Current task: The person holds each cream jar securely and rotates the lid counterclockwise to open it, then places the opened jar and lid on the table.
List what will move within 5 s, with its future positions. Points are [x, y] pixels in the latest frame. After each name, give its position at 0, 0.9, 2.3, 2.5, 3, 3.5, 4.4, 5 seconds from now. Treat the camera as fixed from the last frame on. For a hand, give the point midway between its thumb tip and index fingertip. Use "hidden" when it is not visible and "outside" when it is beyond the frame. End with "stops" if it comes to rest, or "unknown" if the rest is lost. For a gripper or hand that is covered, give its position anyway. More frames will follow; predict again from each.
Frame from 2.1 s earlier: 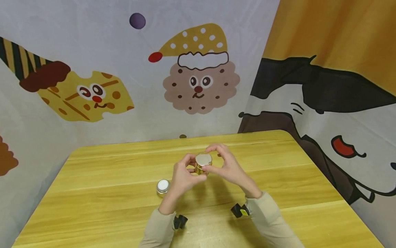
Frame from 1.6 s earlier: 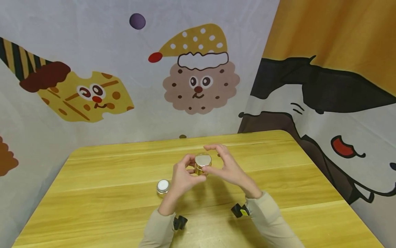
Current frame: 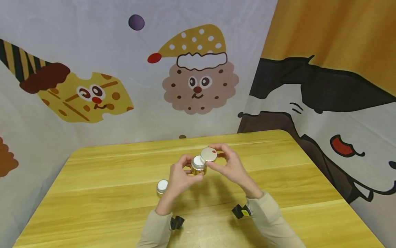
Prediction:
gold lid with white lining: [209, 155] [224, 158] [234, 165] [235, 165] [233, 170] [232, 177] [231, 184] [233, 186]
left hand: [201, 168] [192, 169] stops
right hand: [209, 156] [225, 159] [233, 166] [233, 167] [231, 171] [230, 178] [229, 186] [231, 189]

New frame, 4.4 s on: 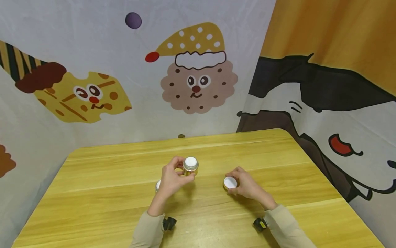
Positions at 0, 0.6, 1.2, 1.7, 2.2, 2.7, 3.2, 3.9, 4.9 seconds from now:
gold cream jar: [191, 167] [191, 166] [190, 166] [188, 167] [188, 172] [188, 177] [189, 180] stops
left hand: [191, 170] [192, 170] [191, 168] [191, 169] [190, 174] [191, 179] [191, 183] [191, 186] [191, 187]

